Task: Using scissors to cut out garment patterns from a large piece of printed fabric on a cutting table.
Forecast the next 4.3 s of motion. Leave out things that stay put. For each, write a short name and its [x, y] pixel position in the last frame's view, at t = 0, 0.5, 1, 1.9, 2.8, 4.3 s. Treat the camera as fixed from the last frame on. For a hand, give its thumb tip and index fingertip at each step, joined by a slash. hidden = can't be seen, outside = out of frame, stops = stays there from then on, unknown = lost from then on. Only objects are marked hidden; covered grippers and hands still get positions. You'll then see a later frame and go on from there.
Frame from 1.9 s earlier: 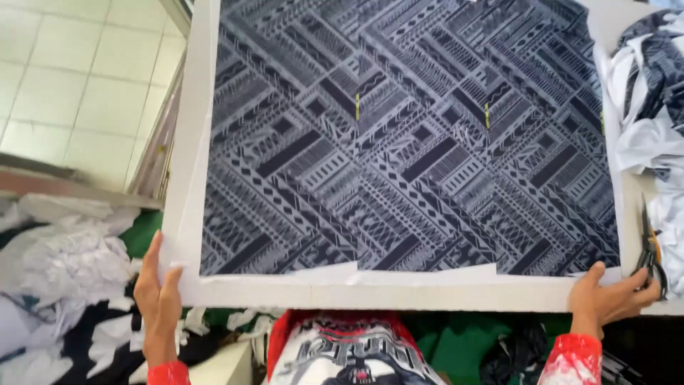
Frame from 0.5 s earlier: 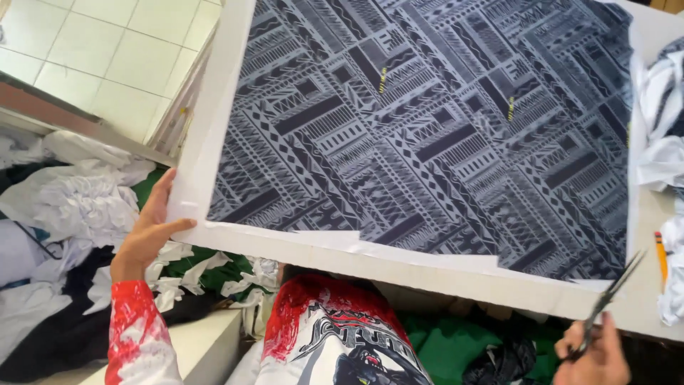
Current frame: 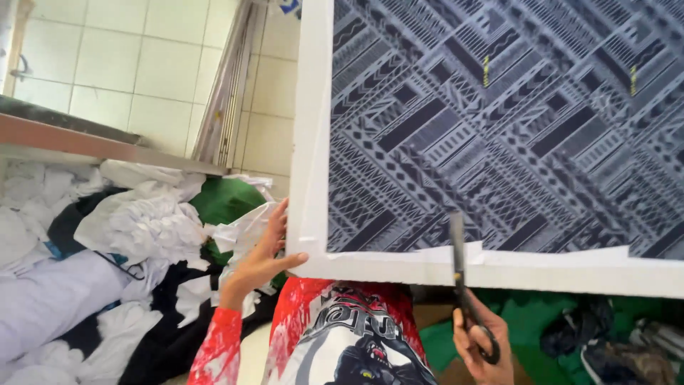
black-handled scissors: [462, 287] [370, 333] [342, 327] [322, 297] [327, 270] [323, 226]
white fabric edge strip: [318, 144] [318, 144] [318, 144] [310, 181] [309, 190] [306, 180]
left hand: [306, 255]/[288, 199] [296, 241]/[282, 196] [299, 241]/[281, 196] [296, 242]/[279, 195] [296, 243]/[278, 195] [300, 250]/[295, 215]
right hand: [472, 329]/[463, 291] [380, 373]/[377, 334] [336, 362]/[347, 327] [311, 332]/[324, 297] [318, 303]/[330, 273] [321, 258]/[329, 233]

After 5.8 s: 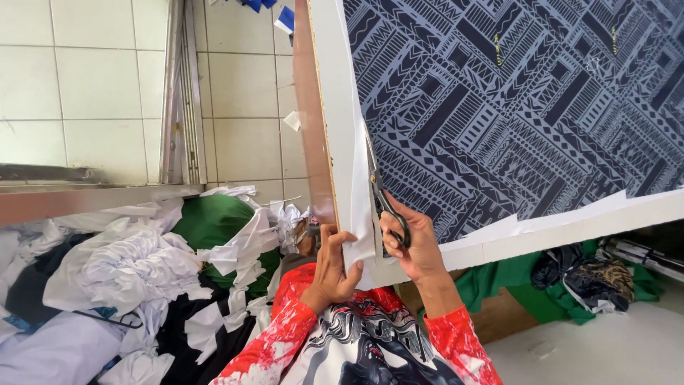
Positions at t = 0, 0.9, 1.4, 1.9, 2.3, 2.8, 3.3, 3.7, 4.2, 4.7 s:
black-handled scissors: [377, 186] [373, 154] [369, 134] [363, 118] [361, 98] [358, 78] [354, 63] [352, 46] [349, 33] [347, 15]
white fabric edge strip: [361, 176] [357, 161] [354, 155] [352, 152] [350, 149] [347, 145] [346, 140] [347, 134] [344, 127] [344, 114]
right hand: [386, 216]/[382, 195] [380, 181]/[377, 162] [376, 162]/[371, 143] [371, 143]/[367, 126] [372, 118]/[380, 131] [371, 97]/[371, 101] [365, 82]/[376, 95] [364, 63]/[367, 71] [362, 49]/[361, 58] [362, 26]/[359, 37]

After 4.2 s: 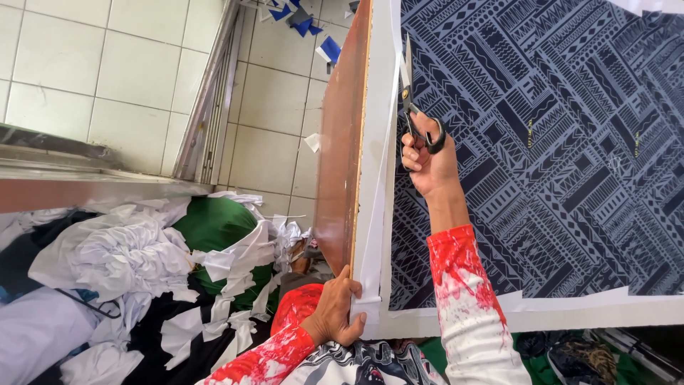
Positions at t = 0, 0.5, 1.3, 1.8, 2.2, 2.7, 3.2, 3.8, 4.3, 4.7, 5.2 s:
black-handled scissors: [408, 98] [410, 81] [407, 61] [407, 45] [405, 30] [409, 17] [411, 4] outside outside outside [388, 11]
white fabric edge strip: [382, 176] [384, 165] [384, 154] [384, 150] [383, 145] [385, 143] [385, 136] [382, 132] [385, 131] [386, 130] [385, 142]
right hand: [418, 116]/[414, 121] [422, 95]/[415, 101] [415, 78]/[419, 88] [414, 60]/[419, 71] [412, 44]/[416, 54] [421, 23]/[415, 36] [424, 12]/[413, 20] outside/[409, 5] outside outside [381, 24]/[376, 15]

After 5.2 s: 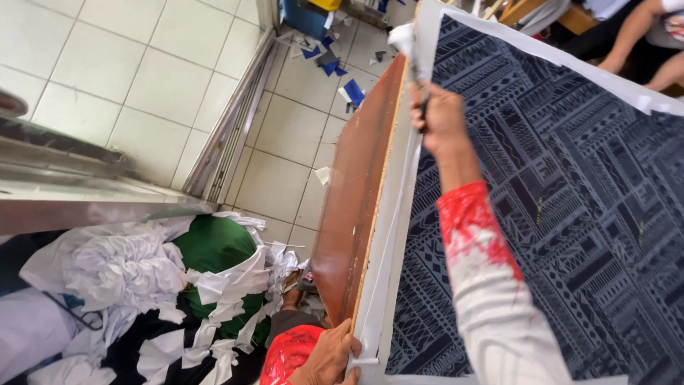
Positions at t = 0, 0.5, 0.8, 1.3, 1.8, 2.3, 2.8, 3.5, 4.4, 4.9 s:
black-handled scissors: [418, 83] [437, 277] outside outside outside outside outside outside [532, 372] [534, 358]
white fabric edge strip: [399, 198] [305, 234] [340, 252] hidden hidden hidden hidden hidden hidden hidden
left hand: [363, 364]/[355, 352] [276, 284]/[270, 277] [321, 275]/[290, 242] [437, 360]/[389, 285] [435, 369]/[416, 289] [438, 369]/[419, 289] [436, 370]/[420, 289] [439, 372]/[422, 290] [433, 372]/[418, 289] [433, 371]/[419, 289]
right hand: [410, 93]/[406, 84] [445, 315]/[438, 280] outside outside outside outside outside outside outside/[533, 381] outside/[539, 370]

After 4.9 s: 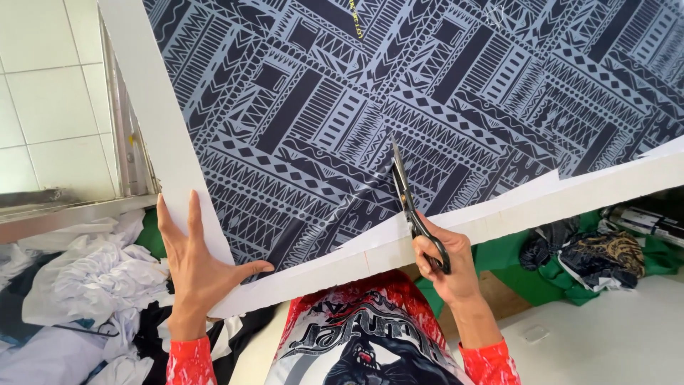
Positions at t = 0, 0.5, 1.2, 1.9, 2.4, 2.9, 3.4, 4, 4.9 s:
black-handled scissors: [408, 203] [405, 188] [397, 161] [398, 147] [394, 136] [389, 133] [385, 107] [380, 88] [372, 62]
left hand: [272, 265]/[193, 189] [271, 264]/[193, 189] [272, 264]/[193, 187] [422, 254]/[409, 210] [393, 269]/[411, 217] [377, 261]/[409, 221] [376, 256]/[408, 221] stops
right hand: [422, 240]/[417, 213] [418, 224]/[411, 198] [408, 191]/[401, 167] [412, 174]/[405, 163] [403, 161]/[394, 145] [390, 164]/[388, 138] [396, 133]/[385, 118] [389, 112]/[382, 109] [380, 88]/[374, 76]

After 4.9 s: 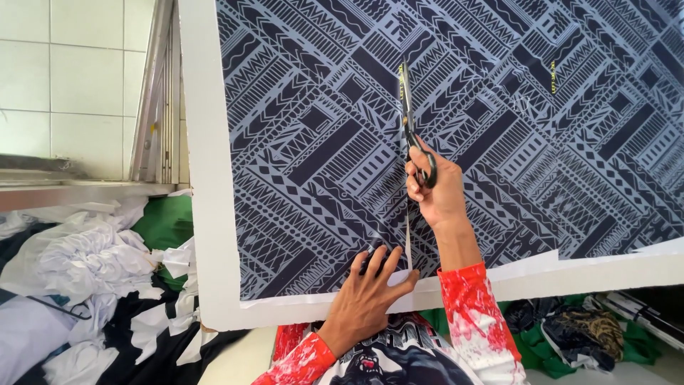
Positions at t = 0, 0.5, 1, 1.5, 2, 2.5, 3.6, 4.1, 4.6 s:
black-handled scissors: [409, 126] [406, 108] [407, 81] [406, 62] [405, 44] [403, 29] outside outside outside
right hand: [412, 151]/[407, 137] [406, 133]/[407, 117] [412, 101]/[419, 119] [412, 79]/[411, 84] [413, 59]/[411, 64] [409, 45]/[408, 49] [393, 1]/[404, 13] outside outside

